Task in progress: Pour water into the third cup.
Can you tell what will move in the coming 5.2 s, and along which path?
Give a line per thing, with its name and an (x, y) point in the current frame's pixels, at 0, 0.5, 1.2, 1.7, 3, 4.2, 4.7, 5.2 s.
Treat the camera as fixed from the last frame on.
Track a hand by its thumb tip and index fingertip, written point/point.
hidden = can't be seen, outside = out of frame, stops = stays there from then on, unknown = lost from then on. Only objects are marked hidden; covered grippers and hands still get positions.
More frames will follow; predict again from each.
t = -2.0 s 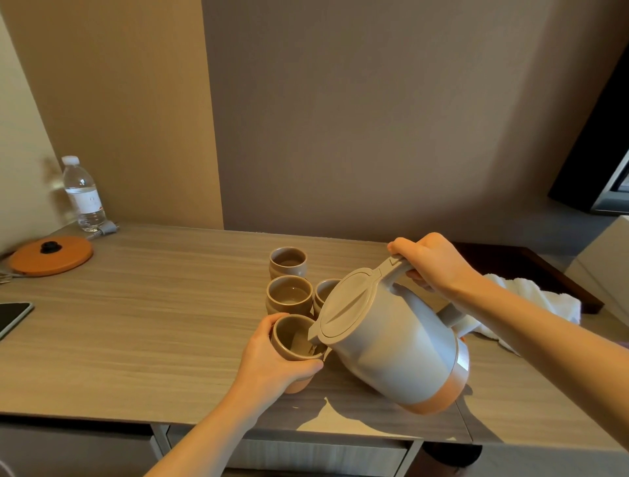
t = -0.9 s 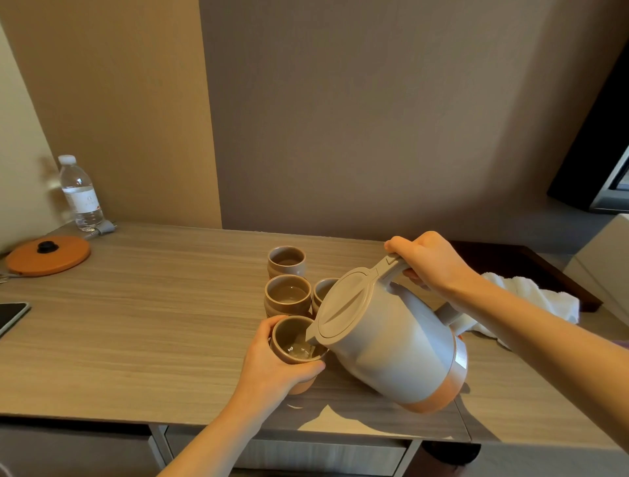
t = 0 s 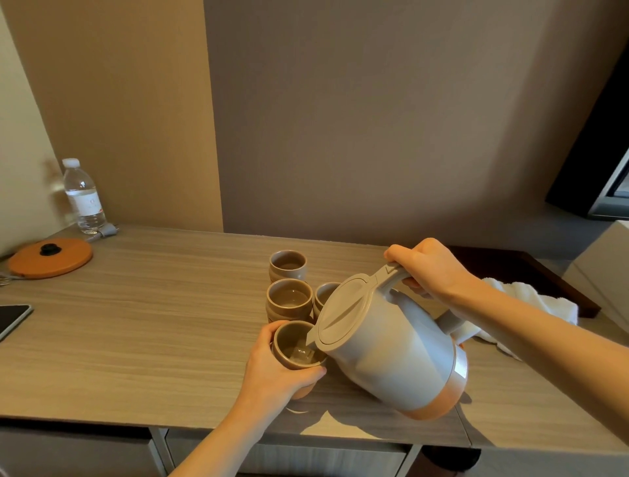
grey and orange electric kettle: (393, 346) (397, 343) (410, 342) (414, 341) (415, 337) (409, 338) (410, 327) (426, 318)
ceramic cup with orange base: (299, 357) (302, 356) (311, 356) (314, 356) (314, 353) (310, 351) (311, 331) (312, 296)
left hand: (330, 373)/(295, 323) (334, 371)/(299, 323) (345, 371)/(309, 321) (348, 370)/(310, 320) (350, 367)/(310, 318) (347, 364)/(307, 317) (344, 341)/(307, 297) (344, 298)/(305, 261)
right hand: (385, 253)/(405, 281) (385, 251)/(408, 278) (393, 245)/(418, 274) (395, 243)/(419, 274) (394, 238)/(419, 270) (403, 243)/(425, 270) (435, 235)/(448, 264) (479, 245)/(472, 269)

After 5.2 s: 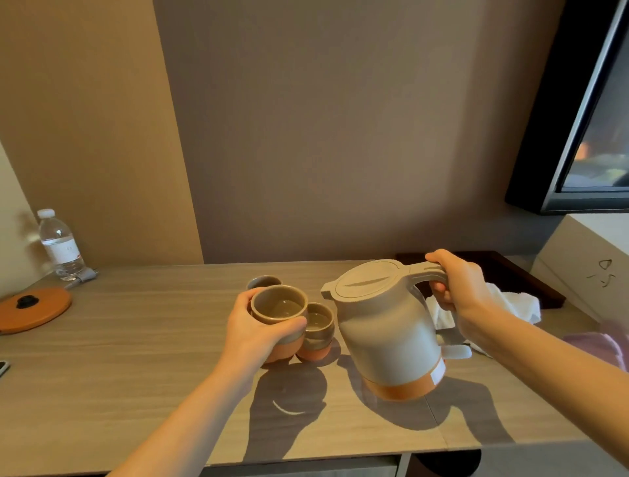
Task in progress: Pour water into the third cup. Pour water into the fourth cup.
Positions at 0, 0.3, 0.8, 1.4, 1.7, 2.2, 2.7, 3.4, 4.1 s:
ceramic cup with orange base: (280, 321) (287, 295) (303, 275) (313, 285) (316, 291) (312, 292) stops
ceramic cup with orange base: (262, 283) (262, 283) (262, 283) (262, 283) (262, 283) (262, 283) (262, 283) (270, 293) (267, 253)
left hand: (309, 319)/(271, 287) (310, 292)/(277, 265) (322, 268)/(288, 251) (333, 287)/(304, 272) (330, 294)/(312, 290) (321, 298)/(306, 289) (301, 265)/(288, 278) (283, 300)/(255, 281) (281, 253)/(242, 219)
right hand: (426, 255)/(422, 278) (435, 266)/(433, 290) (431, 263)/(431, 289) (431, 263)/(436, 291) (430, 263)/(436, 290) (433, 265)/(442, 292) (430, 265)/(439, 294) (426, 263)/(430, 291) (421, 266)/(418, 294)

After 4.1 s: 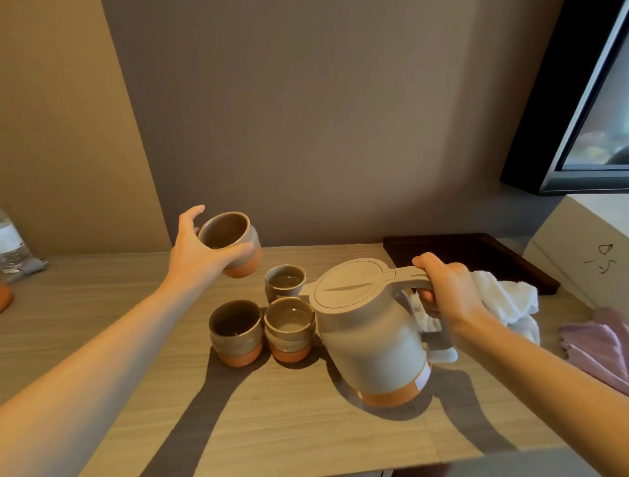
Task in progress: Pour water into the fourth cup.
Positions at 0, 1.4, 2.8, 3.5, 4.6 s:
grey and orange electric kettle: (371, 332) (365, 375) (337, 380) stops
ceramic cup with orange base: (232, 244) (235, 393) (188, 424) (196, 420) (189, 421)
left hand: (251, 243)/(202, 202) (283, 376)/(254, 316) (271, 402)/(234, 340) stops
right hand: (415, 258)/(410, 290) (403, 279)/(412, 322) (331, 272)/(354, 310) (315, 271)/(339, 314) (304, 266)/(333, 300)

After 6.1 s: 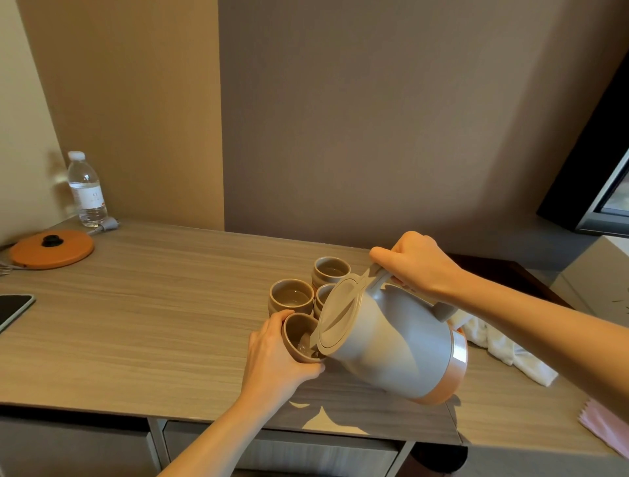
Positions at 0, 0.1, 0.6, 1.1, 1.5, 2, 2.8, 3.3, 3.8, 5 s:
ceramic cup with orange base: (304, 340) (304, 340) (305, 344) (305, 347) (305, 351) stops
left hand: (327, 366)/(298, 314) (327, 368)/(298, 315) (331, 368)/(300, 317) (333, 368)/(301, 318) (334, 368)/(301, 320) (333, 368)/(302, 323) stops
right hand: (370, 251)/(397, 276) (371, 252)/(396, 277) (371, 251)/(400, 274) (370, 248)/(400, 271) (367, 248)/(395, 272) (367, 247)/(397, 272) (367, 247)/(400, 270) (364, 247)/(401, 265) (363, 245)/(401, 262) (362, 244)/(401, 260)

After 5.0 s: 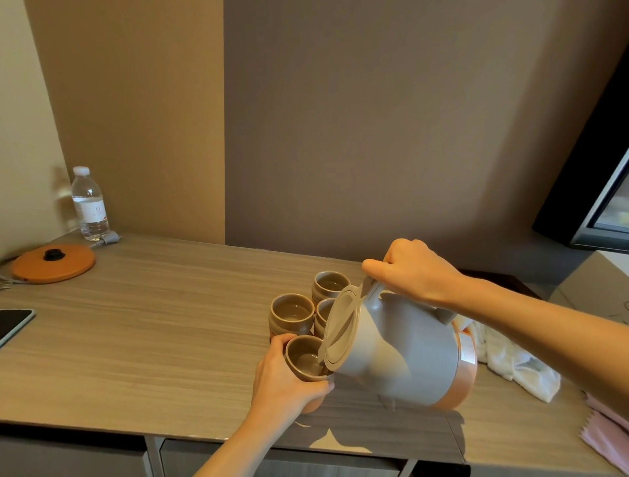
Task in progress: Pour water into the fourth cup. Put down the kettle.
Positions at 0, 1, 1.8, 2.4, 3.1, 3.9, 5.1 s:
grey and orange electric kettle: (400, 349) (408, 351) (414, 350) (427, 335) (426, 314) (411, 309) (421, 311)
ceramic cup with orange base: (309, 371) (314, 372) (314, 357) (325, 322) (309, 263) (293, 281) (293, 282)
left hand: (340, 386)/(305, 341) (346, 389)/(312, 343) (348, 368)/(309, 320) (354, 327)/(317, 288) (328, 262)/(295, 238) (309, 287)/(281, 273) (404, 275)/(374, 248)
right hand: (363, 261)/(400, 276) (367, 262)/(405, 278) (416, 259)/(443, 287) (465, 251)/(471, 280) (475, 257)/(471, 283) (453, 259)/(442, 279) (479, 268)/(478, 293)

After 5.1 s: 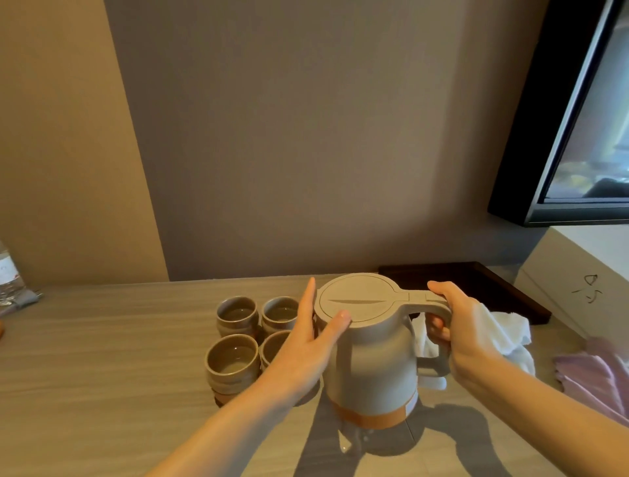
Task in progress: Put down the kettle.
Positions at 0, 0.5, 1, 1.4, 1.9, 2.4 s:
grey and orange electric kettle: (369, 351) (385, 360) (381, 356) (372, 341) (362, 329) (362, 334)
left hand: (345, 309)/(312, 276) (387, 336)/(349, 293) (388, 335)/(349, 295) (380, 322)/(344, 287) (371, 314)/(336, 282) (346, 327)/(327, 299)
right hand: (431, 282)/(431, 318) (445, 295)/(452, 326) (434, 300)/(436, 321) (422, 292)/(425, 313) (409, 282)/(407, 308) (405, 307)/(425, 277)

